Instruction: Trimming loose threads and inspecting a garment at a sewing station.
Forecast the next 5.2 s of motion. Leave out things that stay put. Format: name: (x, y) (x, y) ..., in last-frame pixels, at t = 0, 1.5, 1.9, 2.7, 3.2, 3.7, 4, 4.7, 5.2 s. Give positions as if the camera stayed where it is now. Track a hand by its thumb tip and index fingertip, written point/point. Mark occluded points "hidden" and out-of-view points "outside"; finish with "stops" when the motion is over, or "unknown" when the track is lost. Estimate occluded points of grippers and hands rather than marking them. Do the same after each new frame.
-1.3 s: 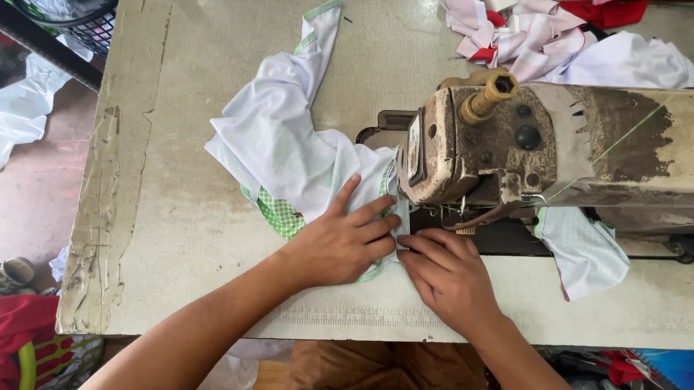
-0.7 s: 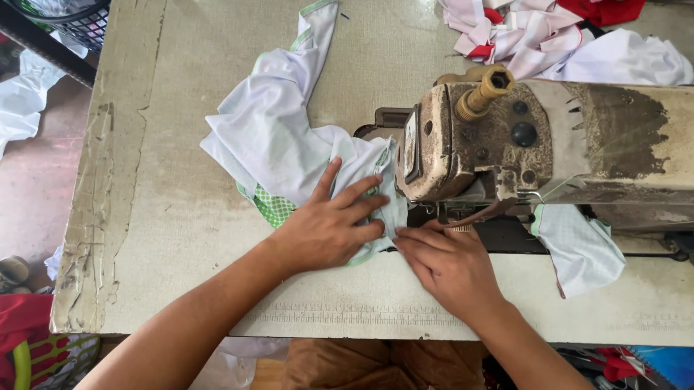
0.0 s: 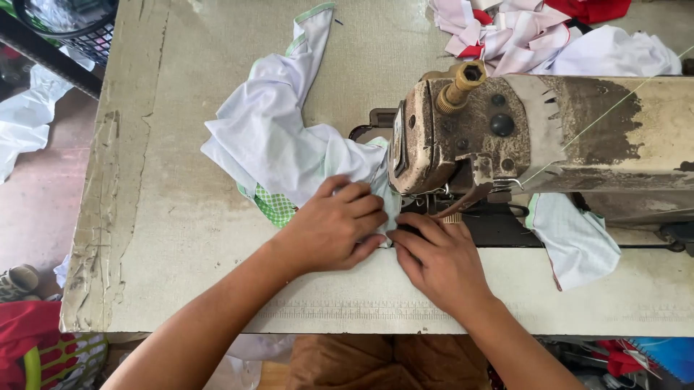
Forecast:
white garment with green trim: (291, 146) (285, 155) (281, 159) (286, 151) (276, 141) (262, 163) (264, 166) (276, 186) (268, 165)
left hand: (386, 240)/(381, 225) (371, 242)/(372, 240) (373, 243)/(374, 241) (385, 265)/(389, 260) (355, 215)/(363, 205) (318, 228)/(340, 215) (335, 265)/(350, 251) (353, 290)/(350, 293) (320, 225)/(320, 219)
right hand: (399, 243)/(393, 238) (404, 247)/(402, 222) (388, 251)/(388, 247) (405, 273)/(397, 262) (417, 233)/(399, 232) (413, 238)/(399, 233) (413, 240)/(399, 233) (400, 243)/(395, 230) (378, 263)/(378, 252)

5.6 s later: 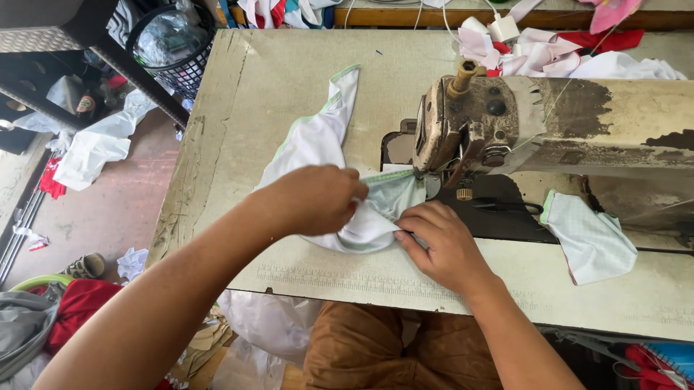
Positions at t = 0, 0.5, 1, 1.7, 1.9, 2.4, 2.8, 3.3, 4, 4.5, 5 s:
white garment with green trim: (317, 149) (313, 145) (312, 152) (319, 162) (325, 183) (283, 199) (276, 196) (278, 199) (285, 198) (317, 225) (282, 217)
left hand: (351, 209)/(357, 207) (355, 195)/(366, 187) (361, 230)/(366, 229) (358, 249)/(390, 234) (297, 224)/(326, 189) (393, 211)/(406, 215) (390, 213)/(403, 210) (390, 190)/(401, 176) (399, 252)/(397, 242) (254, 227)/(270, 208) (396, 222)/(411, 222)
right hand: (397, 232)/(398, 229) (399, 233)/(399, 227) (406, 231)/(403, 213) (411, 240)/(408, 238) (411, 242)/(407, 242) (409, 243)/(403, 240) (410, 244)/(404, 239) (419, 212)/(417, 210) (419, 213)/(415, 208) (412, 262)/(409, 261) (411, 261)/(409, 259)

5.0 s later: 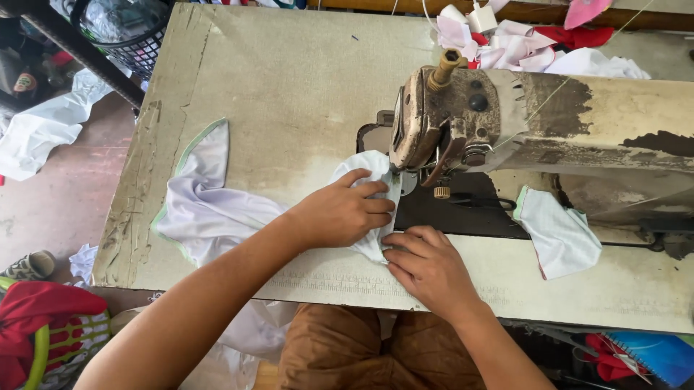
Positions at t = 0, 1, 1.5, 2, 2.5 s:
white garment with green trim: (249, 214) (258, 207) (249, 184) (269, 198) (264, 191)
left hand: (372, 219)/(387, 220) (375, 207)/(381, 197) (366, 194)/(364, 186) (393, 235)/(391, 216) (387, 211)/(392, 194)
right hand: (387, 260)/(385, 257) (399, 244)/(396, 236) (399, 212)/(397, 209) (398, 241)/(397, 238) (408, 217)/(395, 207)

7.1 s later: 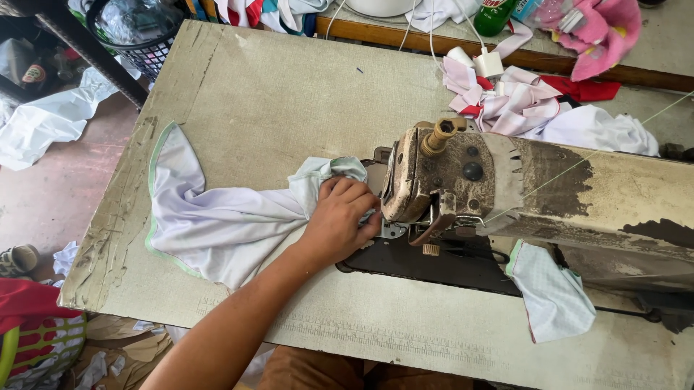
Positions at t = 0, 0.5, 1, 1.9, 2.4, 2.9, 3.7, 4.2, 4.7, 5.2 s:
white garment with green trim: (244, 217) (218, 221) (165, 260) (150, 277) stops
black thread snips: (477, 253) (477, 253) (477, 253) (386, 278) (314, 268) (312, 268) (349, 270) (320, 274) (311, 278) (310, 282)
left hand: (380, 213)/(376, 209) (339, 200)/(338, 198) (300, 257)/(298, 254) (281, 274)/(289, 263) (281, 275)/(284, 274) (281, 275)/(286, 276) (278, 272)/(281, 257) (287, 277)/(287, 260) (288, 277)/(284, 262) (285, 276)/(279, 270)

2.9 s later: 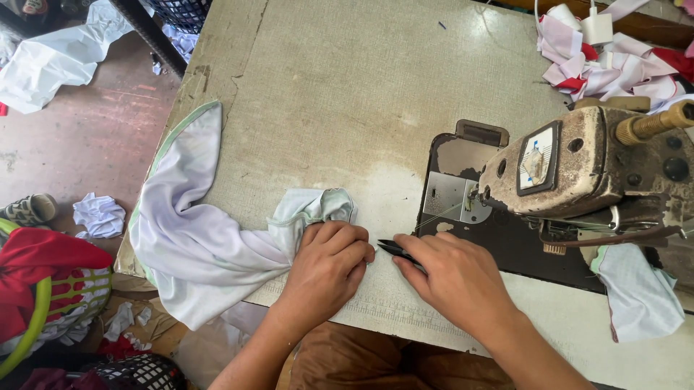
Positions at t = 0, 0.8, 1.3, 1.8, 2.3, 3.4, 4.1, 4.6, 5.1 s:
white garment with green trim: (222, 245) (225, 247) (226, 251) (223, 248) (226, 249) (106, 92) (267, 183) (352, 231) (362, 192)
black thread snips: (401, 252) (444, 257) (414, 260) (402, 263) (403, 269) (574, 328) (580, 315) (585, 304) (599, 302)
left hand: (363, 257)/(368, 258) (361, 253)/(367, 238) (370, 260)/(372, 241) (371, 260)/(367, 243) (370, 258)/(365, 252) outside unknown
right hand: (396, 263)/(398, 241) (426, 265)/(429, 241) (401, 262)/(417, 257) (391, 271)/(401, 254) (391, 272)/(397, 256) (547, 321)/(560, 300) (530, 298)/(532, 285) (450, 307)/(430, 290) (576, 298)/(587, 270)

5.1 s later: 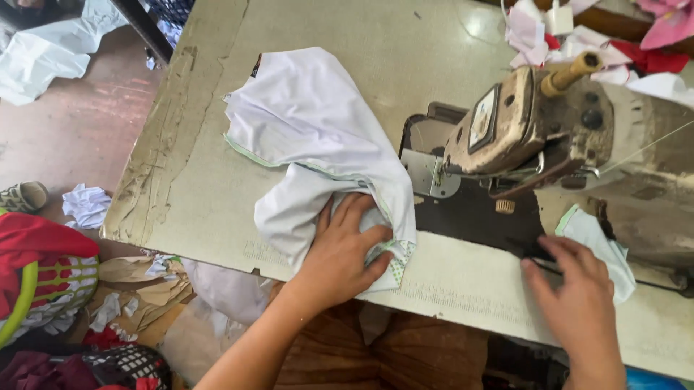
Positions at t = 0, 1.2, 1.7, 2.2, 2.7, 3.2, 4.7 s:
white garment with green trim: (331, 163) (322, 151) (321, 156) (323, 161) (323, 162) (322, 166) (334, 177)
black thread snips: (545, 263) (399, 245) (404, 249) (419, 263) (424, 278) (449, 295) (499, 280)
left hand: (389, 259)/(386, 241) (373, 252)/(376, 251) (371, 252)/(371, 255) (362, 244)/(366, 246) (377, 256)/(383, 258) (400, 282)/(401, 282) outside
right hand: (529, 263)/(539, 239) (393, 253)/(392, 235) (397, 256)/(397, 236) (407, 270)/(399, 241) (410, 286)/(416, 275) (433, 304)/(437, 299) (480, 293)/(491, 277)

